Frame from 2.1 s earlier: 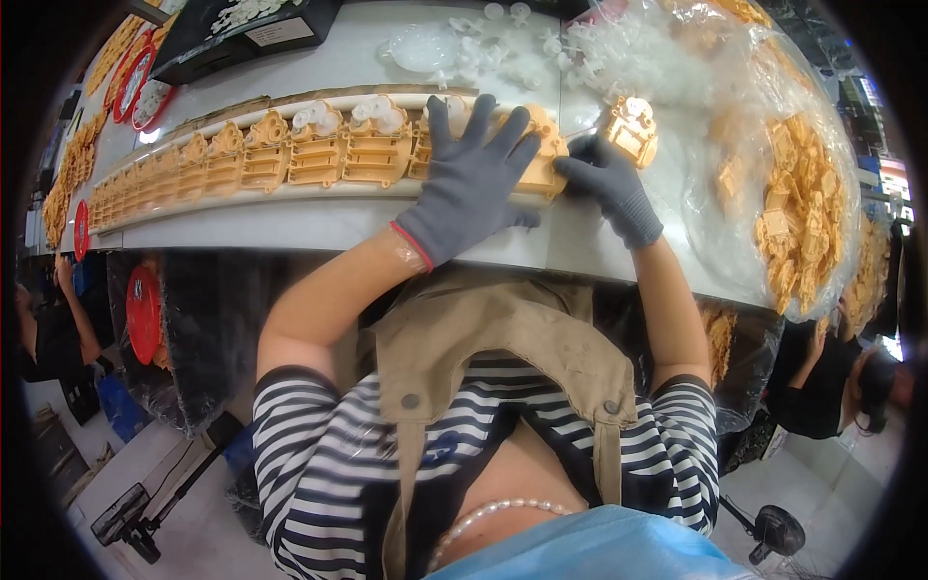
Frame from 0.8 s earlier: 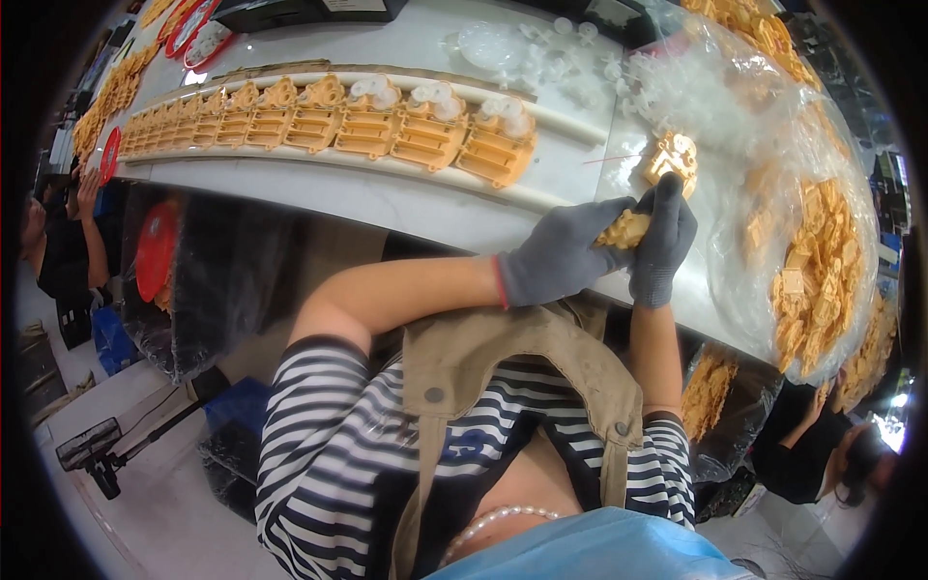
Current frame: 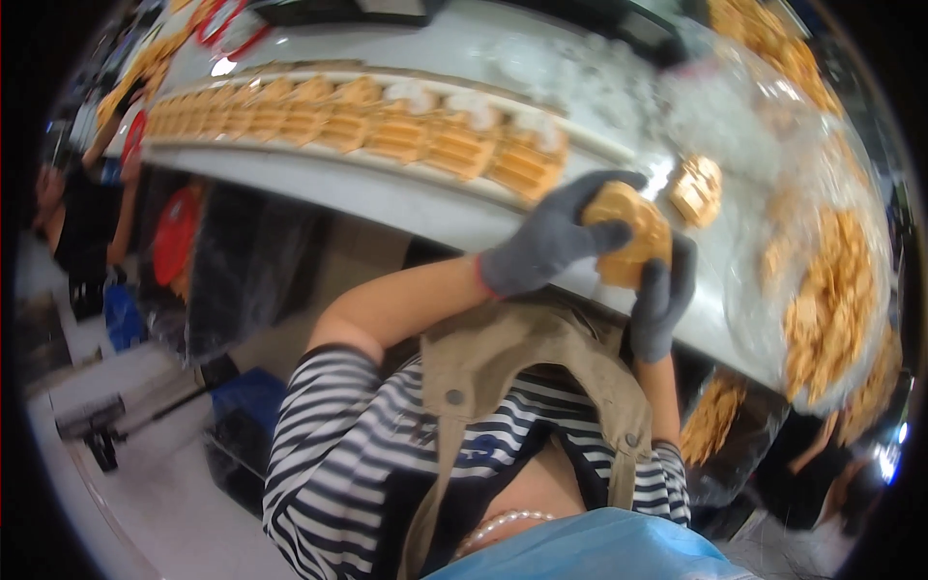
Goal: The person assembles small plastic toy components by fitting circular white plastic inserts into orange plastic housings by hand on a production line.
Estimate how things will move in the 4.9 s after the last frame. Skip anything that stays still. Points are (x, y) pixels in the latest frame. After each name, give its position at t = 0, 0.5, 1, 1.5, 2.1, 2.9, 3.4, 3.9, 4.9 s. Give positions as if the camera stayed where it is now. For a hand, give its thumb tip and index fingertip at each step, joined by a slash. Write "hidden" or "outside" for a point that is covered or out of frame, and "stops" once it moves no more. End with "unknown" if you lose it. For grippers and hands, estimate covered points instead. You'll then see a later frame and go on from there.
assembled orange toy housing: (628, 235) (614, 251) (617, 233) (643, 259) (688, 257) (728, 226) stops
left hand: (628, 230)/(628, 183) (601, 250)/(618, 213) (620, 252)/(624, 187) (640, 286)/(663, 225) (658, 267)/(664, 210) (506, 210)/(519, 183) (496, 207)/(508, 185) (462, 211)/(472, 192) (491, 211)/(505, 189)
right hand: (649, 251)/(651, 228) (608, 272)/(647, 252) (658, 242)/(669, 222) (725, 236)/(666, 225) (700, 257)/(704, 236) (657, 200)/(656, 187) (569, 168)/(572, 170) (556, 67)/(553, 67) (643, 142)/(648, 134)

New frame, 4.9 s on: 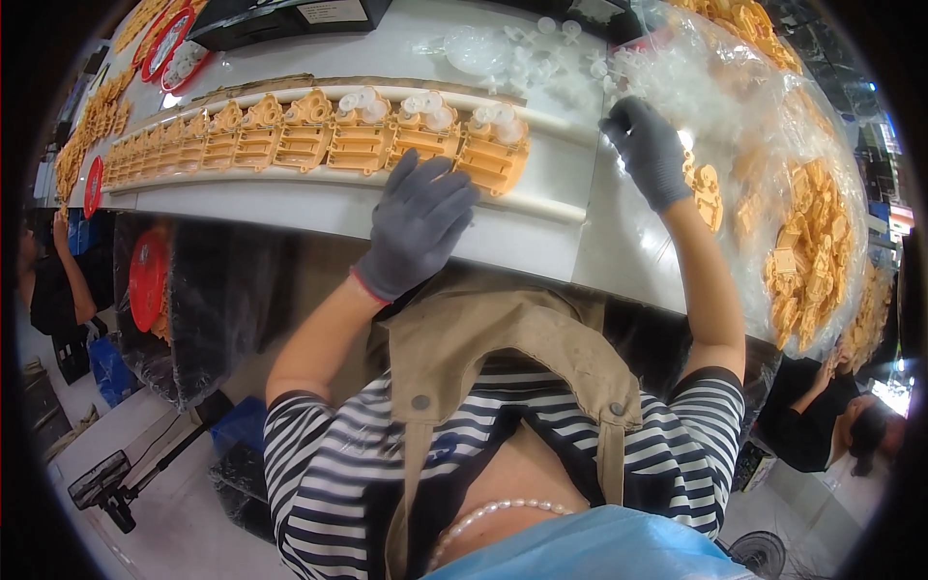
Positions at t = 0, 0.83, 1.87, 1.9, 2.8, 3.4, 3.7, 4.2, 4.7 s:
orange housing with white gears: (493, 149) (518, 140) (533, 153) (533, 153) (529, 161) (564, 203) (593, 221) (563, 192) (572, 228)
orange housing cover: hidden (780, 268) (574, 228) (565, 225) (531, 151) (567, 201) (593, 221) (562, 192) (572, 228)
left hand: (463, 209)/(476, 186) (518, 220)/(539, 182) (557, 249)/(563, 210) (553, 240)/(557, 204) (512, 129)/(521, 124) (569, 200)/(562, 160) (592, 246)/(603, 189) (555, 190)/(554, 133) (566, 237)/(579, 192)
right hand: (609, 122)/(613, 114) (789, 266)/(799, 247) (614, 215)/(612, 179) (602, 215)/(600, 183) (553, 153)/(565, 135) (607, 178)/(592, 159) (671, 176)/(609, 190) (700, 172)/(618, 130) (557, 258)/(594, 206)

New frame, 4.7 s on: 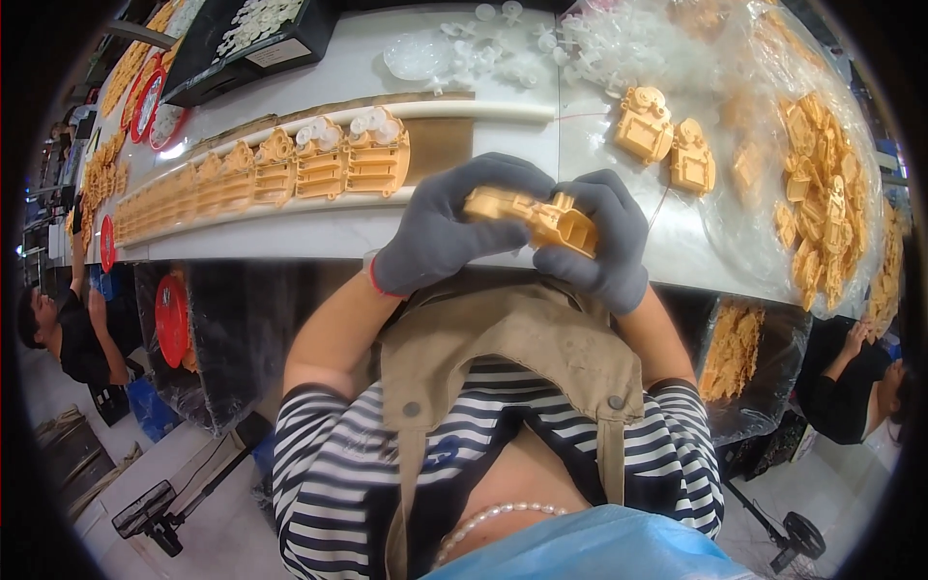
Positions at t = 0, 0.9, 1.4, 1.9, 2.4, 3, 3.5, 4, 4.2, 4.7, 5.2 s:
orange housing with white gears: (532, 220) (566, 194) (731, 205) (708, 168) stops
orange housing with white gears: (377, 152) (377, 152) (377, 152) (377, 152) (373, 151) (401, 150) (420, 153) (422, 149) (430, 150) (482, 180) (526, 214)
orange housing cover: (532, 220) (566, 194) (731, 205) (708, 168) stops
orange housing cover: hidden hidden hidden hidden (785, 216) (654, 135) (420, 137) (422, 137) (432, 139) (486, 175) (532, 211)
left hand: (526, 231)/(533, 181) (551, 194)/(545, 154) (588, 208)/(586, 153) (524, 230)/(538, 194) (427, 219)/(400, 167) (452, 210)/(420, 155) (384, 158)/(386, 135) (424, 151)/(429, 115) (442, 156)/(438, 118) (491, 182)/(480, 136) (548, 235)/(537, 176)
right hand: (528, 253)/(556, 192) (573, 213)/(583, 166) (729, 214)/(730, 202) (759, 185)/(755, 181) (788, 217)/(790, 219) (683, 143)/(672, 124) (449, 123)/(447, 105) (441, 126)/(447, 106) (453, 130)/(465, 109) (509, 121)/(509, 108) (567, 135)/(557, 173)

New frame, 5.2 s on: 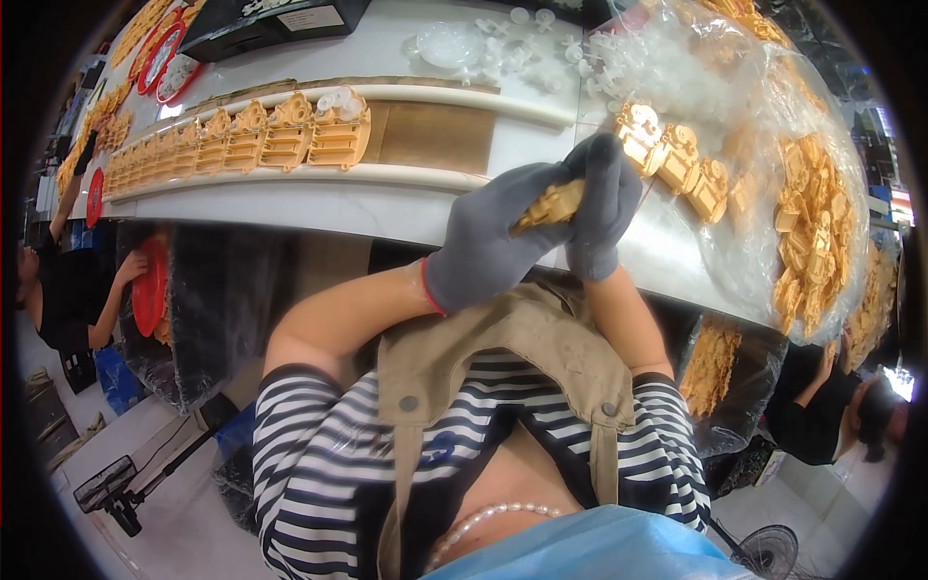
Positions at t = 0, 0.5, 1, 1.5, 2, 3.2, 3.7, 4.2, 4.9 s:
assembled orange toy housing: (638, 136) (638, 136) (638, 136) (638, 136) (638, 136) (632, 138) (679, 150) outside (753, 10)
orange housing with white gears: (554, 204) (555, 191) (592, 208) (666, 217) (595, 141) (723, 196) (722, 200) (802, 27) (779, 35)
orange housing cover: (554, 204) (557, 192) (578, 210) (633, 215) (556, 142) (711, 192) (701, 193) (800, 27) (776, 34)
left hand: (566, 229)/(564, 172) (563, 223)/(558, 152) (583, 242)/(586, 159) (612, 234)/(637, 187) (540, 141)/(517, 69) (636, 135)/(625, 116) (690, 127)/(684, 113) unknown
right hand: (597, 137)/(580, 172) (629, 129)/(587, 156) (694, 174)/(627, 184) (710, 189)/(639, 186) (571, 180)/(578, 128) (737, 187)/(721, 177) (730, 191)/(706, 168) unknown

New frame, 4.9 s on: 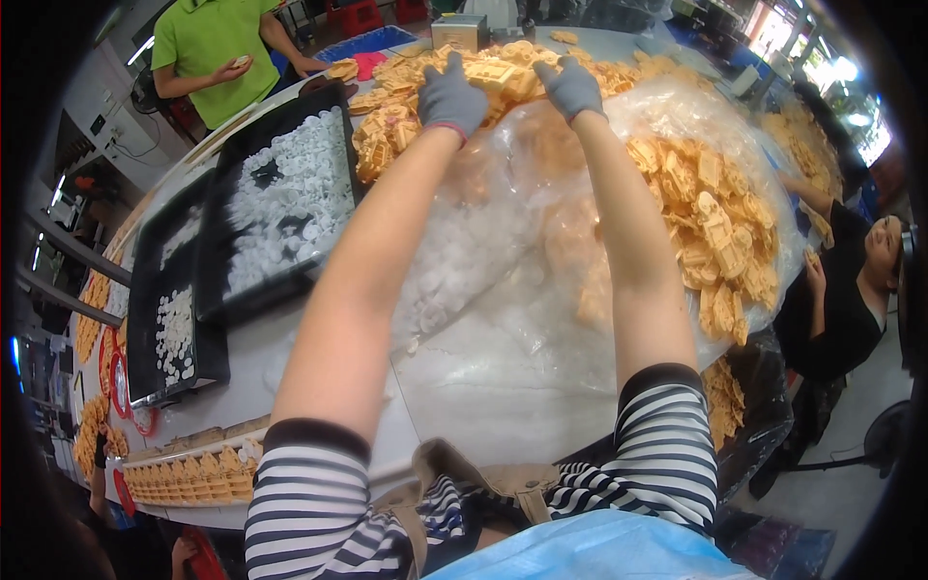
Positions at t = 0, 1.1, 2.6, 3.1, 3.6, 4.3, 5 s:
clear plastic bag of orange parts: (682, 229) (670, 247) (666, 263) (668, 253) (675, 241) (666, 267) (686, 292)
left hand: (492, 91)/(462, 60) (317, 344)/(308, 308) (543, 327)/(549, 300) (578, 290)/(564, 231) (597, 339)/(599, 326) (587, 307)/(570, 273) (558, 314)/(564, 275)
right hand: (542, 66)/(561, 66) (631, 193)/(641, 179) (734, 110)/(729, 108) (686, 154)/(691, 129) (607, 145)/(604, 118) (675, 162)/(678, 144) (739, 345)/(747, 332)

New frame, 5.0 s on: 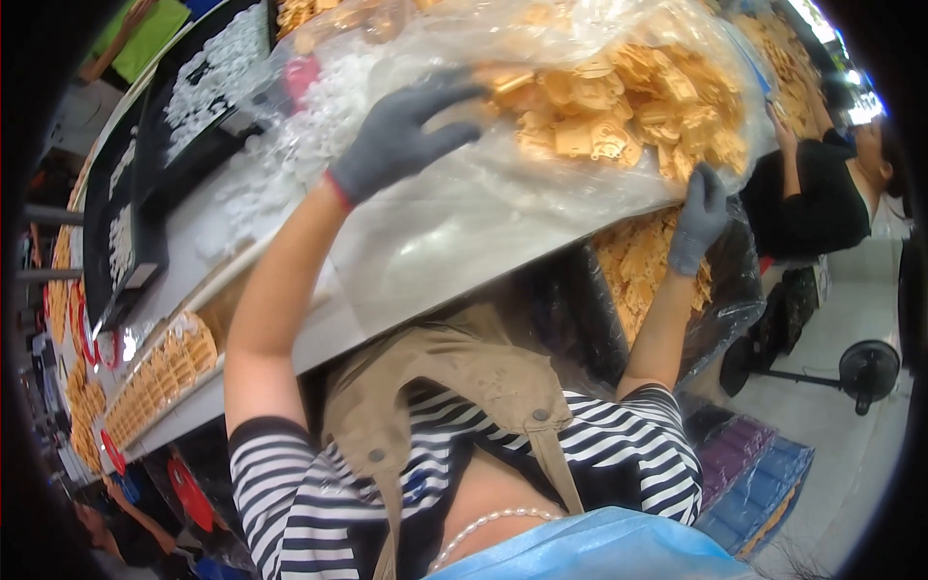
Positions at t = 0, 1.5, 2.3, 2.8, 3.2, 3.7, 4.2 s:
orange housing with white gears: (196, 344) (234, 304) (236, 308) (249, 303) (256, 300) (280, 294) (293, 303)
orange housing cover: hidden (558, 40) (270, 285) (243, 295) (246, 299) (273, 296) (281, 304)
clear plastic bag of orange parts: (616, 109) (565, 78) stops
left hand: (451, 107)/(453, 69) (283, 317)/(243, 293) (211, 311)/(207, 290) (221, 301)/(226, 282) (222, 308)/(236, 278) (263, 301)/(265, 271) (291, 311)/(278, 279)
right hand: (689, 169)/(697, 159) (556, 61)/(572, 44) (287, 280)/(296, 280) (249, 298)/(261, 262) (265, 301)/(265, 258) (286, 273)/(285, 244) (247, 255)/(279, 263)

